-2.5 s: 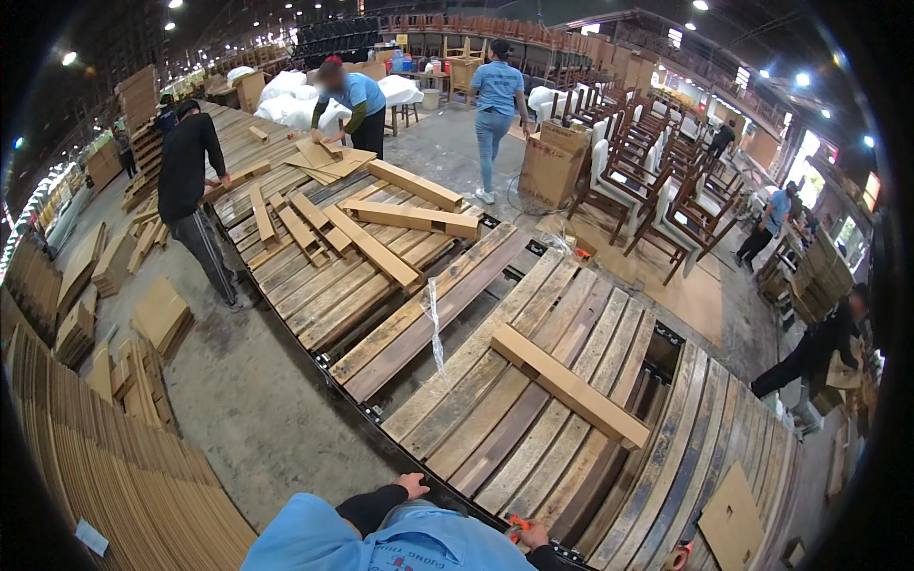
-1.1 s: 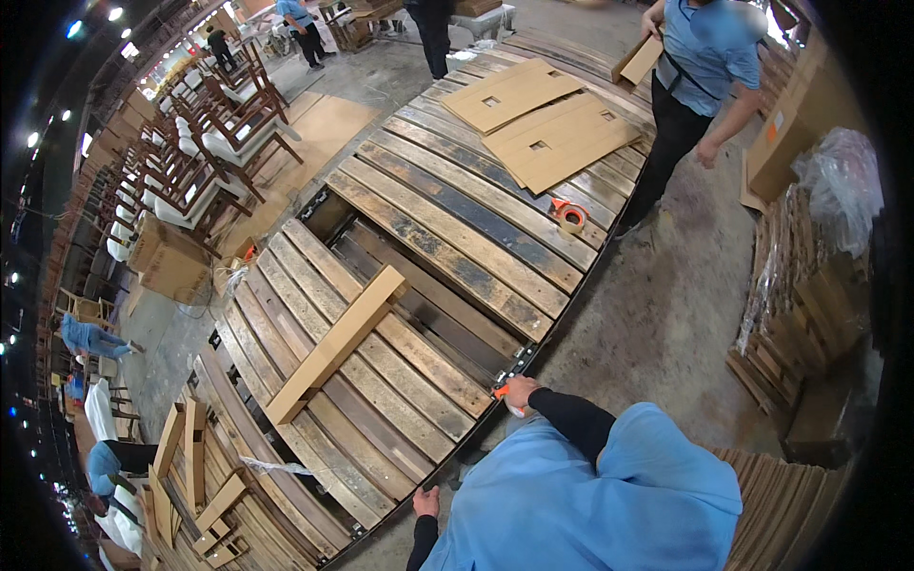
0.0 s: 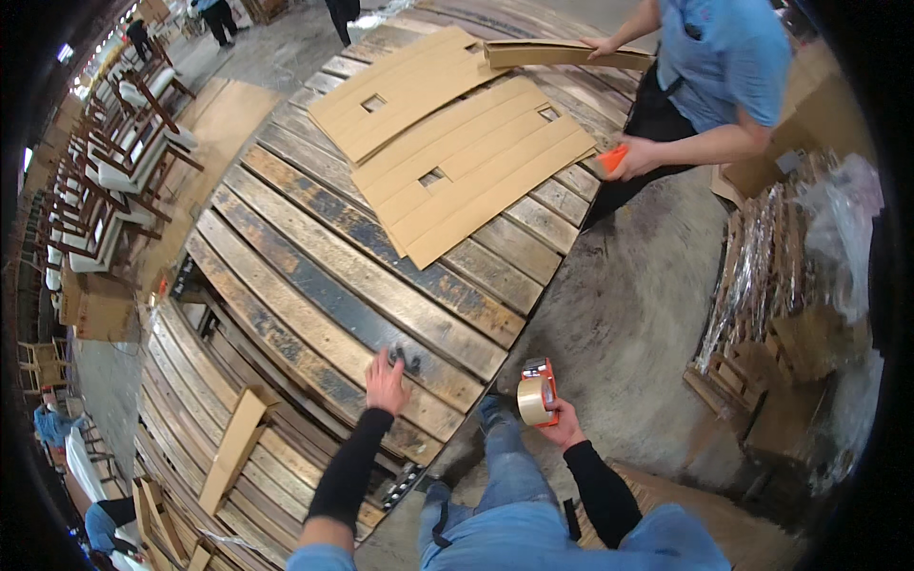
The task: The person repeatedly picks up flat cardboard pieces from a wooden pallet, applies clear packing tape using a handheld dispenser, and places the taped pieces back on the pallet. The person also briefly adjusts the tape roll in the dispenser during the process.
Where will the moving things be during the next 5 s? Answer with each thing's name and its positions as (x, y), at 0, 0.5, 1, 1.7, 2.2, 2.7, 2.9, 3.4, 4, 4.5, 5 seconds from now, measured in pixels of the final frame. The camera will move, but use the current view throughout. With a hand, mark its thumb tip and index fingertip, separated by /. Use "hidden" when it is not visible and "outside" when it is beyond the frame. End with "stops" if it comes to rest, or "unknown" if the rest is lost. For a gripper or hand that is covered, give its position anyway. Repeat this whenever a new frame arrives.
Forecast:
orange tape dispenser: (537, 393) (591, 380) (549, 324) (492, 293) (501, 301) (539, 328) (549, 322) (574, 319) (550, 264) (497, 279) (540, 289)
creased cardboard piece with cutouts: (474, 168) (478, 155) (461, 295) (433, 303) (448, 308) (489, 300) (495, 295) (520, 306) (502, 286) (496, 296) (495, 295)
left hand: (410, 386)/(401, 364) (419, 254)/(423, 239) (380, 435)/(388, 429) (409, 315)/(385, 313) (454, 356)/(429, 330) (470, 356)/(454, 349) (475, 347)/(466, 339) (514, 357)/(511, 349) (504, 319)/(501, 311) (504, 312)/(502, 304) (506, 300)/(506, 282)
right hand: (548, 406)/(535, 392) (595, 390)/(588, 373) (539, 312)/(524, 316) (487, 285)/(473, 288) (490, 308)/(483, 290) (530, 320)/(523, 303) (535, 325)/(529, 300) (565, 322)/(555, 307) (562, 266)/(555, 244) (512, 278)/(496, 268) (556, 306)/(536, 292)

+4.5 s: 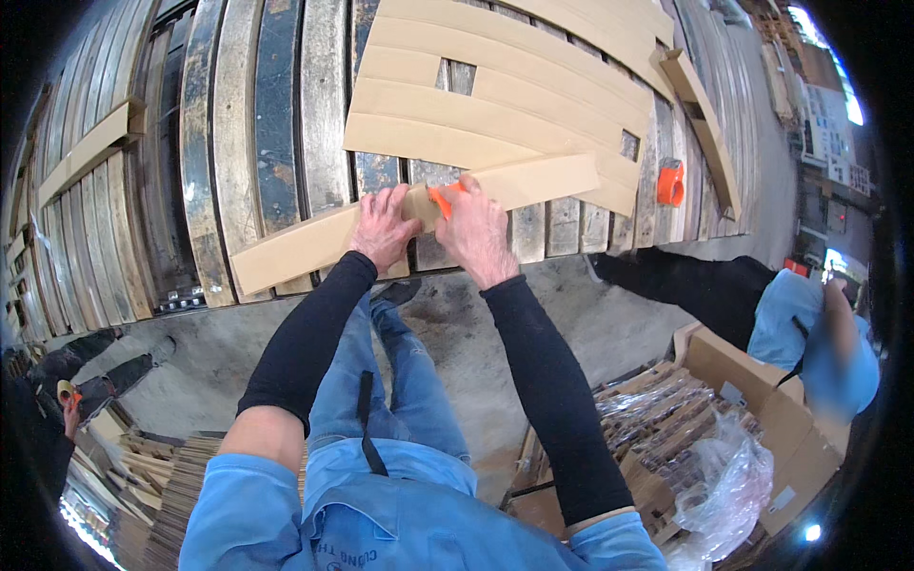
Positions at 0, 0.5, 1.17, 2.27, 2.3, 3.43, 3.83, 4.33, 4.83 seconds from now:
orange tape dispenser: (434, 203) (462, 254) (430, 230) (477, 291) (474, 288) (546, 321) (562, 296) (575, 306) (557, 211)
creased cardboard piece with cutouts: (417, 214) (418, 212) (414, 221) (420, 232) (420, 233) (102, 309) (85, 201) stops
creased cardboard piece with cutouts: (500, 100) (500, 100) (500, 100) (500, 100) (500, 100) (500, 100) (500, 100) (511, 133) (500, 158)
left hand: (409, 236)/(415, 227) (422, 227)/(441, 212) (402, 252)/(400, 222) (416, 270)/(409, 244) (418, 270)/(409, 245) (36, 305)/(37, 333) (350, 182)/(340, 146) (451, 202)/(467, 186) (449, 181)/(450, 170)
right hand: (448, 219)/(445, 191) (458, 284)/(456, 253) (438, 263)/(428, 230) (482, 318)/(473, 290) (481, 317)/(472, 289) (551, 326)/(549, 307) (570, 307)/(578, 278) (585, 317)/(591, 293) (574, 230)/(572, 194)

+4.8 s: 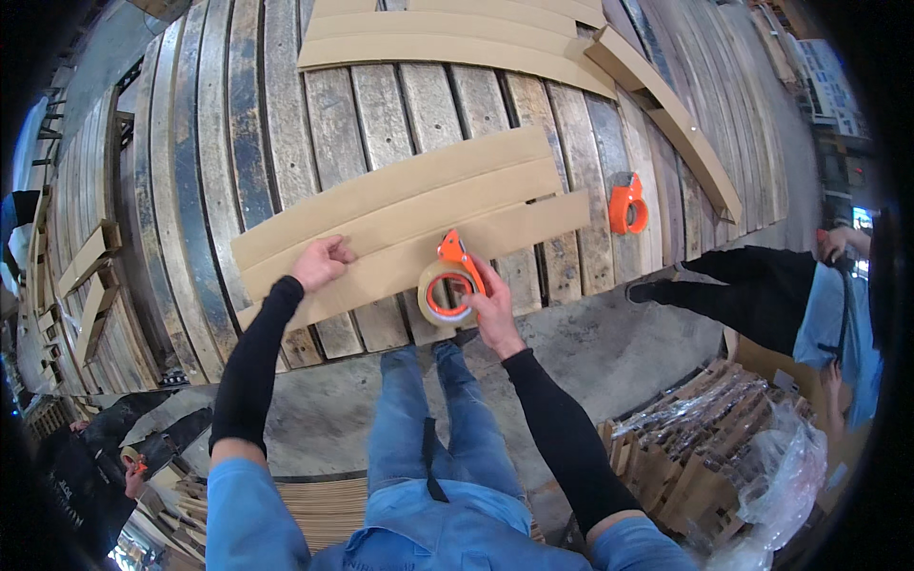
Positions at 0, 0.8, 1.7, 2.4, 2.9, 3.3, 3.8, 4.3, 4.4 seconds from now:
orange tape dispenser: (450, 283) (444, 265) (499, 225) (457, 233) (508, 267) (501, 253) (510, 256) (522, 244) (526, 247)
creased cardboard piece with cutouts: (411, 226) (416, 239) (472, 235) (465, 239) (467, 242) (499, 229) (492, 241) (524, 236) (524, 236)
left hand: (344, 270)/(348, 257) (380, 288)/(367, 247) (447, 282)/(438, 272) (454, 276)/(448, 263) (462, 259)/(468, 239) (474, 266)/(457, 227) (476, 272)/(459, 251) (497, 270)/(482, 242) (497, 277)/(482, 248)
right hand: (469, 302)/(472, 257) (461, 278)/(461, 239) (516, 238)/(513, 199) (475, 242)/(472, 226) (519, 293)/(509, 263) (519, 278)/(507, 253) (529, 280)/(515, 256) (540, 268)/(526, 243) (547, 275)/(534, 250)

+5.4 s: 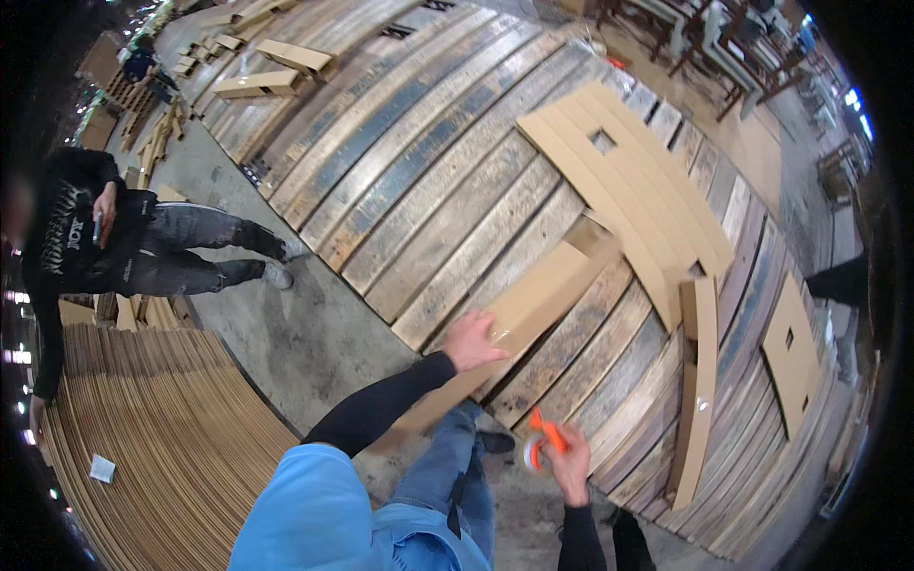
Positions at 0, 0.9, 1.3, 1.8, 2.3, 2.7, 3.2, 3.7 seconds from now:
orange tape dispenser: (541, 441) (576, 498) (571, 536) (683, 423) (710, 481) (635, 514) (614, 482) (609, 482)
creased cardboard piece with cutouts: (636, 188) (636, 188) (637, 197) (666, 186) (612, 376) (591, 438) (598, 441) (598, 465)
left hand: (498, 348)/(490, 314) (581, 346)/(594, 331) (624, 262)/(636, 259) (677, 236)/(682, 229) (588, 470)/(586, 462) (631, 478)/(625, 469) (588, 415)/(582, 388) (544, 484)/(551, 458)
right hand: (544, 444)/(553, 426) (579, 511)/(584, 492) (570, 547)/(579, 530) (686, 439)/(700, 419) (712, 487)/(718, 465) (640, 507)/(637, 489) (609, 486)/(614, 472) (612, 482)/(612, 466)

